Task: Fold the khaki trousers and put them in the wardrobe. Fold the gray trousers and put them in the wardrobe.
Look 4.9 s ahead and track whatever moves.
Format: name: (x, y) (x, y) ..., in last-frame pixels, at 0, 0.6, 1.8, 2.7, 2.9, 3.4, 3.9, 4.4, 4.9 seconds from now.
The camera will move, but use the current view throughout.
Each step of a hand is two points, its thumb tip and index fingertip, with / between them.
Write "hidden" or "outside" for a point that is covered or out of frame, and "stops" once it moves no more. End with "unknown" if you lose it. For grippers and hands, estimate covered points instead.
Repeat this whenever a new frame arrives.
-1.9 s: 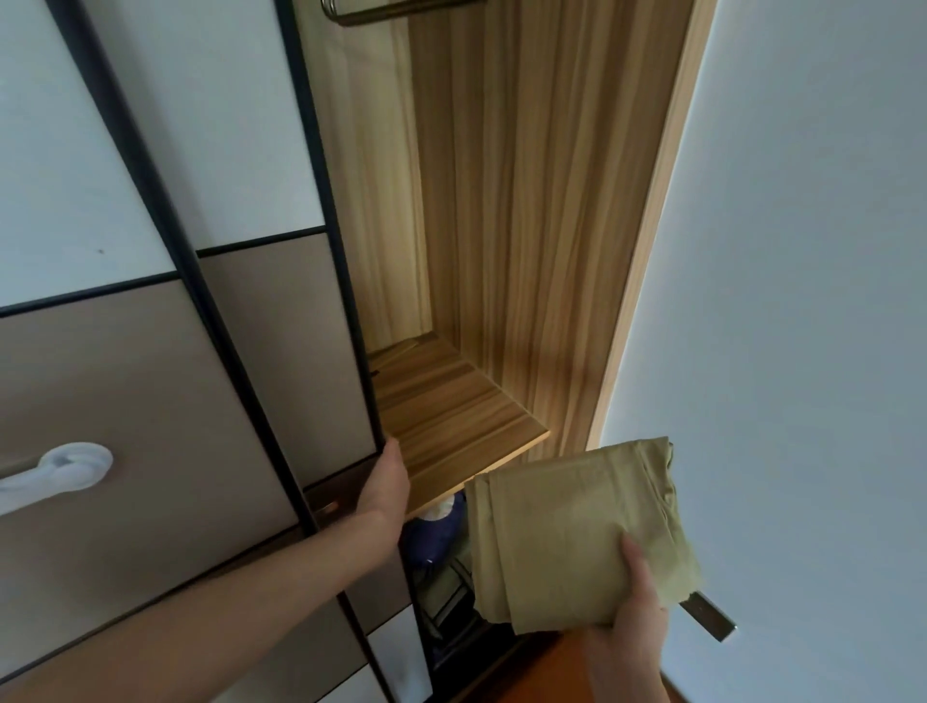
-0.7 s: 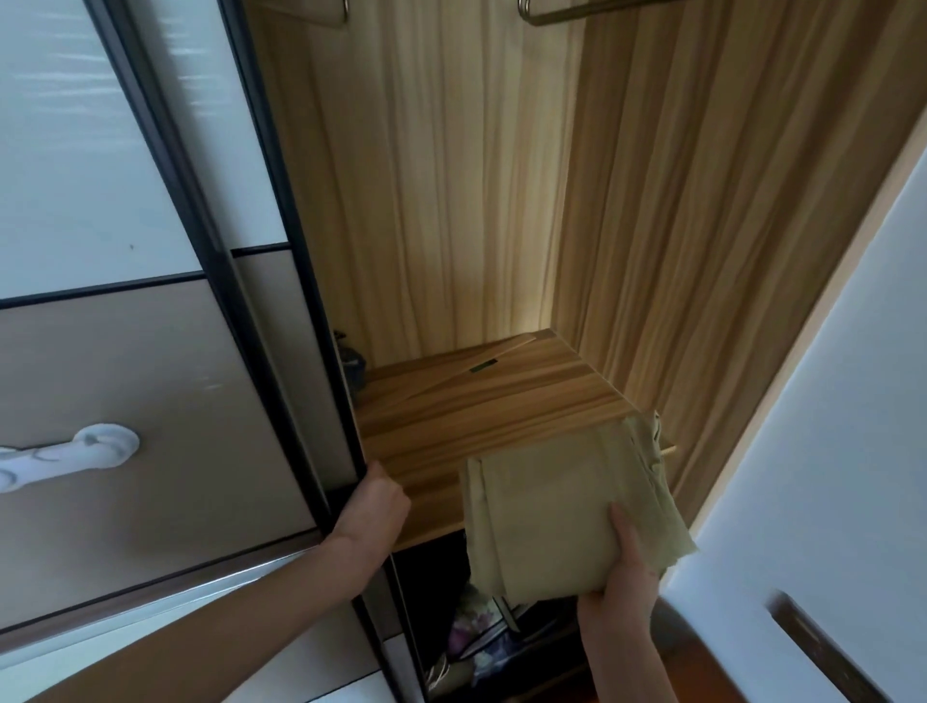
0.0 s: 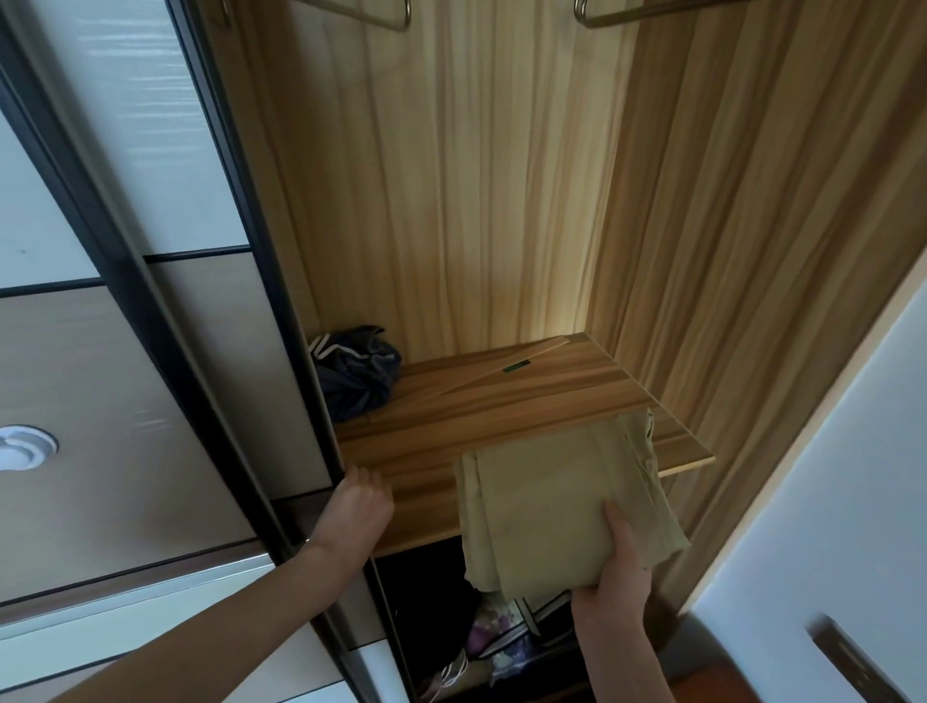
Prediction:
folded khaki trousers: (562, 504) (546, 484) (508, 439) (505, 451) (506, 447) (506, 447) (506, 447) (506, 447) hidden
sliding wardrobe door: (225, 330) (157, 340) (244, 466) (244, 466) (244, 466) (244, 466) (244, 466) hidden hidden
left hand: (367, 490)/(370, 480) (406, 498)/(374, 486) (484, 438)/(458, 428) (492, 457)/(477, 437) (506, 457)/(490, 439) (488, 436)/(473, 405) (519, 488)/(520, 450) outside/(717, 663) unknown
right hand: (603, 498)/(619, 501) (588, 482)/(606, 488) (544, 439)/(565, 430) (540, 452)/(537, 436) (547, 439)/(549, 425) (544, 435)/(564, 401) (586, 510)/(634, 475) outside unknown

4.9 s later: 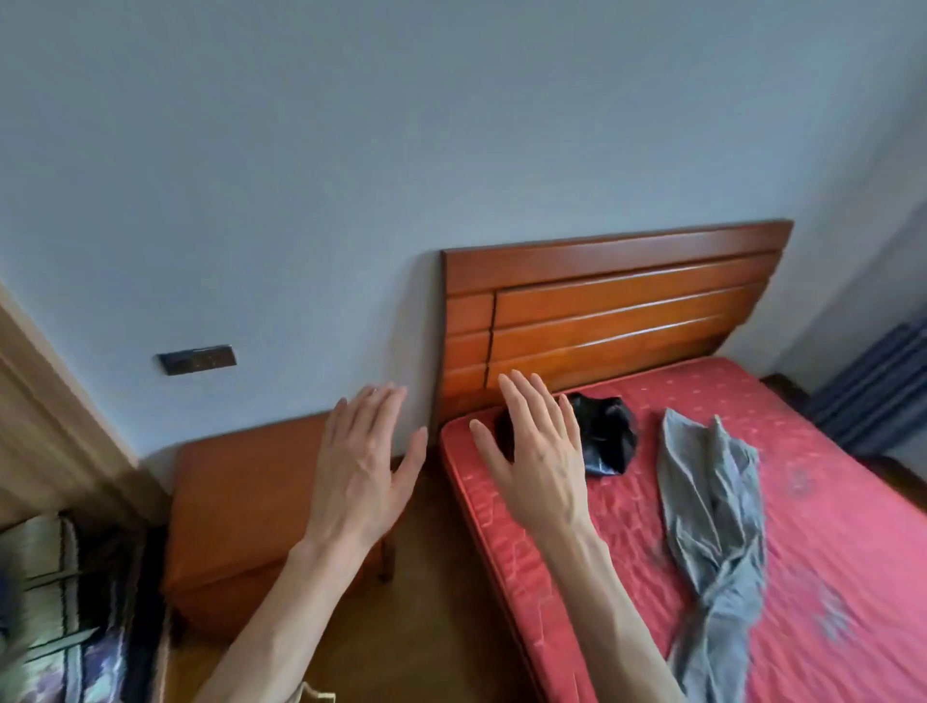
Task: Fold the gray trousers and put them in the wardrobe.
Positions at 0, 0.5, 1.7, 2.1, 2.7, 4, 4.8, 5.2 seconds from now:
gray trousers: (717, 551) (717, 551) (717, 551) (717, 551) (717, 551) (691, 554) (682, 571) (727, 541)
left hand: (421, 430)/(401, 390) (776, 576)/(748, 514) (816, 460)/(801, 439) (786, 441)/(772, 424) (713, 456)/(708, 445) (671, 524)/(670, 523) (673, 461)/(663, 472) (705, 449)/(704, 451)
right hand: (478, 420)/(506, 376) (847, 606)/(889, 572) (889, 492)/(919, 488) (854, 474)/(878, 470) (763, 469)/(780, 465) (737, 570)/(735, 557) (759, 539)/(760, 547) (827, 541)/(831, 540)

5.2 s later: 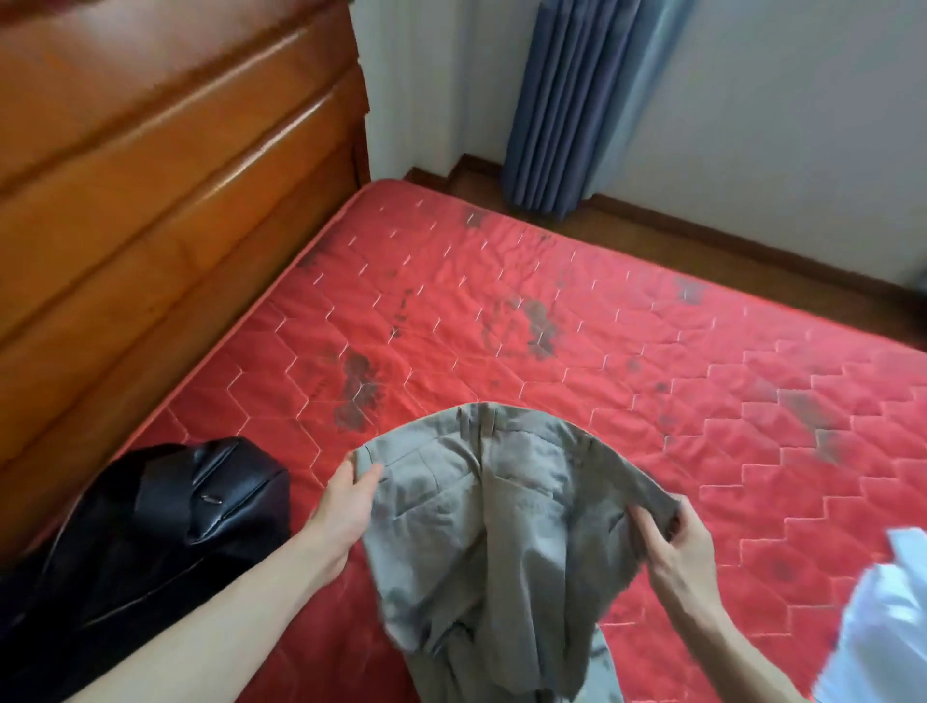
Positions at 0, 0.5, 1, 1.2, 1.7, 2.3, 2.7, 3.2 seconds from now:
gray trousers: (504, 565) (619, 668) outside hidden hidden outside outside outside
left hand: (381, 462)/(386, 456) (527, 660)/(543, 638) unknown
right hand: (633, 509)/(638, 509) outside unknown

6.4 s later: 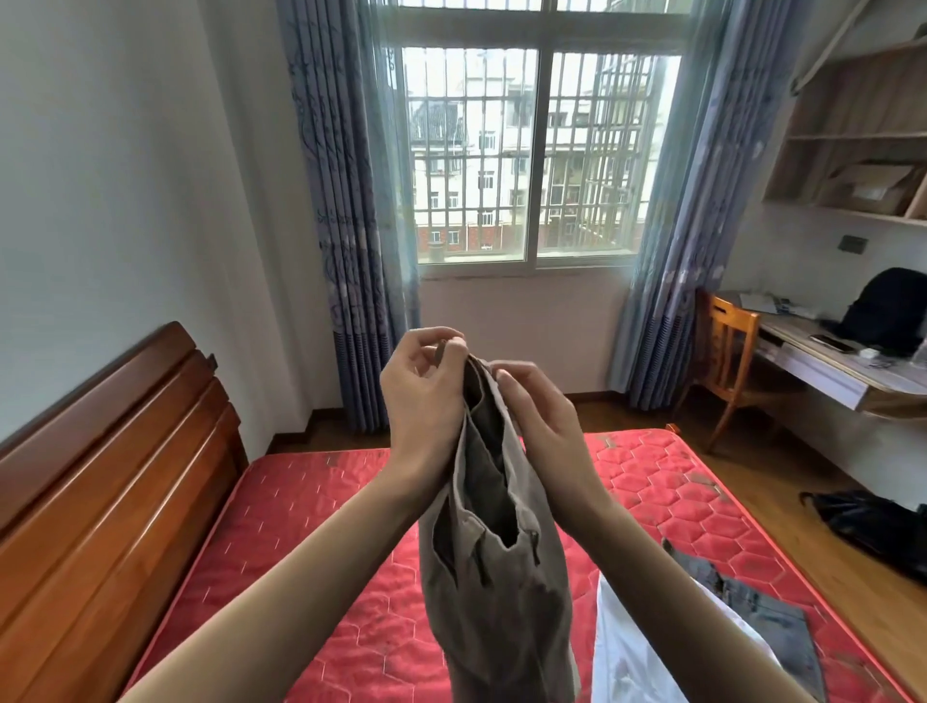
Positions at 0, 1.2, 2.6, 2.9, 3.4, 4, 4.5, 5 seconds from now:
gray trousers: (500, 580) (503, 538) (422, 365) (426, 317) (455, 502) (477, 668) (483, 702) outside
left hand: (462, 342)/(464, 340) (440, 338)/(436, 356) (395, 226)/(382, 229) (401, 216)/(386, 212) (436, 527)/(437, 501) outside outside outside
right hand: (503, 383)/(480, 382) (536, 353)/(543, 349) (454, 231)/(449, 240) (465, 214)/(461, 223) (499, 521)/(507, 511) outside outside outside

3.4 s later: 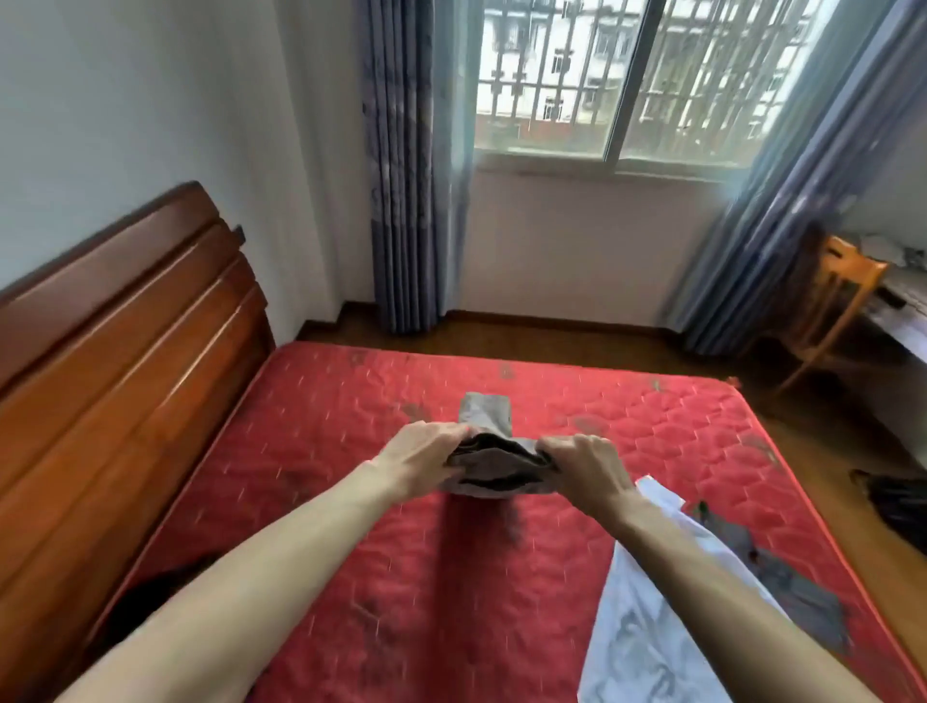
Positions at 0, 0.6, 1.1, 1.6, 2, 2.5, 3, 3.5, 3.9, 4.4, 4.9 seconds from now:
gray trousers: (490, 446) (484, 603) (483, 624) (484, 642) (485, 647) (485, 651) (483, 666) (483, 675) (481, 653) (483, 640) (483, 631)
left hand: (463, 472)/(468, 440) outside outside outside/(463, 699) outside outside outside outside (428, 693)/outside outside/(449, 678) outside/(468, 666)
right hand: (540, 478)/(554, 469) outside outside outside/(493, 686) outside outside outside outside outside (527, 702)/(538, 686) outside/(495, 670)

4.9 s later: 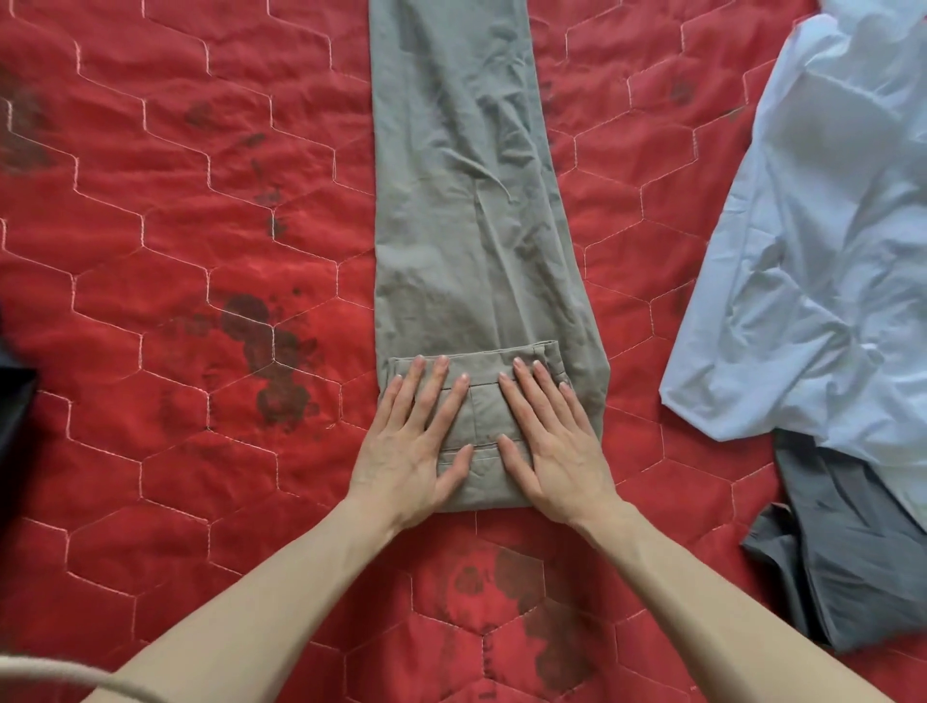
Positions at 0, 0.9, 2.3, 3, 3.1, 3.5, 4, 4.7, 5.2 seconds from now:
gray trousers: (481, 319) (478, 336) (483, 318) (494, 316) (498, 317) (497, 339) (477, 304) (472, 292) (473, 297)
left hand: (467, 444)/(458, 376) (393, 467)/(423, 376) (468, 383)/(466, 325) (392, 392)/(414, 332) (406, 410)/(415, 332) (422, 445)/(428, 365) (412, 360)/(388, 357) (449, 345)/(430, 285) (365, 362)/(402, 320)
right hand: (502, 436)/(509, 375) (572, 415)/(532, 374) (525, 345)/(542, 294) (607, 407)/(584, 337) (600, 408)/(577, 337) (617, 428)/(589, 359) (579, 304)/(586, 299) (519, 306)/(532, 253) (595, 321)/(544, 275)

